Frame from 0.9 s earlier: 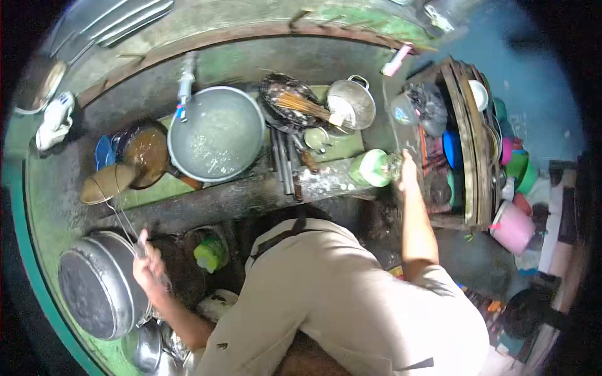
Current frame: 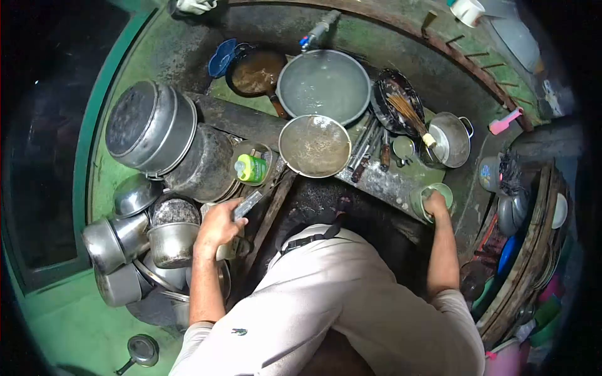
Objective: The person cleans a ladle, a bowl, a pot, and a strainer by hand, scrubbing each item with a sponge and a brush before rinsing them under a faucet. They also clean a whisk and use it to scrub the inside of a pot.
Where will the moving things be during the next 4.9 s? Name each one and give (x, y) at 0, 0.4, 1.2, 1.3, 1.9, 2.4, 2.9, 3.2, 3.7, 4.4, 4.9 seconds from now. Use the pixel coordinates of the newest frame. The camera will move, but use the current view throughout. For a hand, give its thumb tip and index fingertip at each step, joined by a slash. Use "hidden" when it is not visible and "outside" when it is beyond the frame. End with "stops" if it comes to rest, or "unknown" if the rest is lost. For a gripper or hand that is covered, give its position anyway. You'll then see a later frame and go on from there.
long-handled metal mesh strainer: (314, 147) (301, 143) (295, 129) (294, 137) (283, 139) (288, 140) (291, 139) (288, 146) (288, 148) (281, 158) (309, 153)
soapy green scouring sponge: (428, 196) (371, 164) (307, 162) (314, 144) (299, 130) (299, 170) (318, 129) (318, 139) (321, 147) (326, 144) hidden
left hand: (244, 221)/(240, 199) (236, 165)/(234, 158) (241, 185)/(237, 185) (241, 190)/(239, 191) (243, 182)/(243, 184) (244, 182)/(242, 184) (250, 184)/(248, 189) (246, 193)/(244, 197) (246, 189)/(246, 195) (232, 186)/(228, 191) (242, 188)/(236, 191)
right hand: (425, 197)/(430, 190) (370, 158)/(375, 146) (304, 141)/(308, 142) (310, 126)/(315, 128) (298, 125)/(303, 123) (296, 157)/(299, 153) (314, 127)/(322, 123) (314, 139)/(320, 135) (313, 151)/(318, 149) (330, 139)/(333, 138) (295, 149)/(299, 137)

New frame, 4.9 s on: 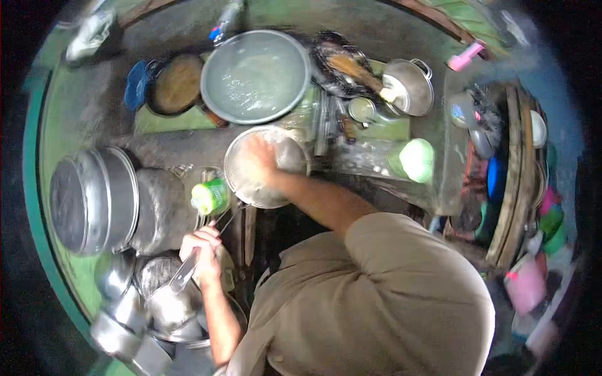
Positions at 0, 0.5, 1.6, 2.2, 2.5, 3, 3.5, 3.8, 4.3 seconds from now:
long-handled metal mesh strainer: (266, 167) (264, 167) (258, 178) (234, 152) (229, 164) (210, 145) (218, 120) (225, 119) (266, 104)
soapy green scouring sponge: hidden hidden (260, 185) (222, 107) (251, 87) (193, 138) (249, 123) (277, 118) (267, 120)
left hand: (210, 241)/(207, 245) (217, 238)/(213, 244) (222, 237)/(221, 245) (206, 167)/(209, 144) (206, 198)/(212, 176) (212, 176)/(213, 157) (186, 150)/(209, 126) (175, 143)/(211, 108) (250, 125)/(258, 100)
right hand: (247, 155)/(246, 141) (245, 156)/(247, 142) (261, 193)/(252, 175) (220, 115)/(222, 89) (250, 75)/(255, 79) (192, 140)/(184, 122) (203, 163)/(195, 144) (274, 114)/(276, 103) (270, 112)/(271, 102)

